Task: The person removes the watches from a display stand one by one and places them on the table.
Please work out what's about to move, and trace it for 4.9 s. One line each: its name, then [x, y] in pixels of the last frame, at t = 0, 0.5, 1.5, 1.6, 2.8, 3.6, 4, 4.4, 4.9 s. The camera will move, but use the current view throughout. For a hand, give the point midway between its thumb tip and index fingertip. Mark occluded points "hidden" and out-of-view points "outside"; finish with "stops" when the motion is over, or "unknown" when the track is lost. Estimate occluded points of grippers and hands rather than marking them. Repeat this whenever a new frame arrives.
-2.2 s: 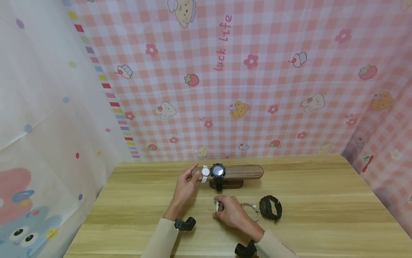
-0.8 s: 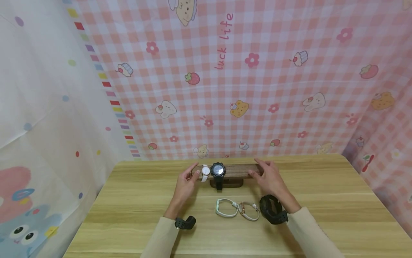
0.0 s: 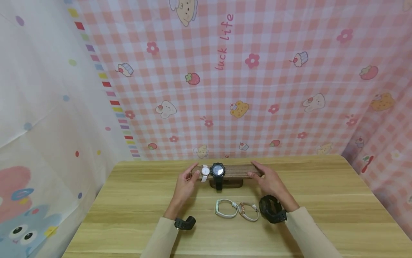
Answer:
small white round-faced watch: [205, 172] [205, 172] [206, 171] [205, 171] [205, 171] [197, 171] [190, 171] [187, 174] [190, 184]
left hand: [199, 165] [198, 165] [204, 165] [204, 165] [207, 167] [199, 167] [193, 167] [190, 171] [193, 179]

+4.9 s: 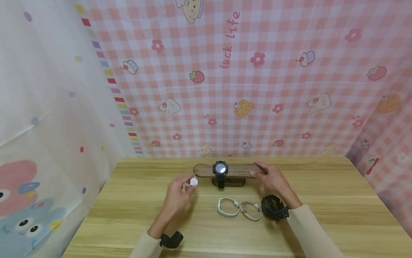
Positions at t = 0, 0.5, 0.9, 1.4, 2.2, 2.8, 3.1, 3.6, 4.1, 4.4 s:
small white round-faced watch: [192, 182] [197, 192] [200, 197] [205, 199] [208, 202] [210, 204] [209, 203] [205, 204] stops
left hand: [195, 177] [200, 187] [203, 193] [207, 195] [212, 198] [213, 200] [213, 200] [210, 189] [209, 170] [212, 166]

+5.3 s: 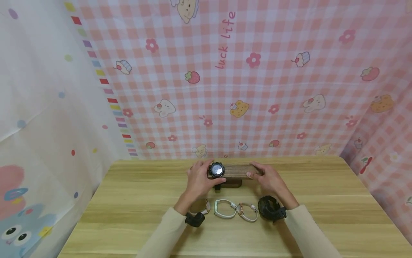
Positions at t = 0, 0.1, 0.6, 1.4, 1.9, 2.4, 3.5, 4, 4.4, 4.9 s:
black digital sports watch: [216, 171] [216, 171] [216, 171] [214, 171] [207, 172] [200, 172] [191, 173] [184, 176] [181, 181] [179, 188]
left hand: [218, 167] [218, 167] [218, 167] [217, 169] [211, 169] [203, 168] [194, 169] [187, 173] [185, 177] [184, 184]

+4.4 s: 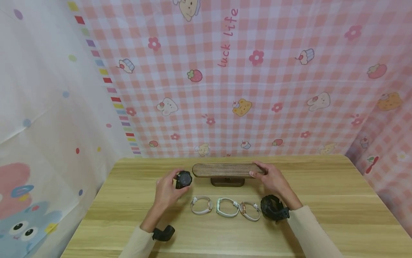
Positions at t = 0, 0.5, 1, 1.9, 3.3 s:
black digital sports watch: [183, 179] [182, 186] [179, 195] [181, 200] hidden
left hand: [187, 176] [186, 182] [184, 191] [187, 197] unknown

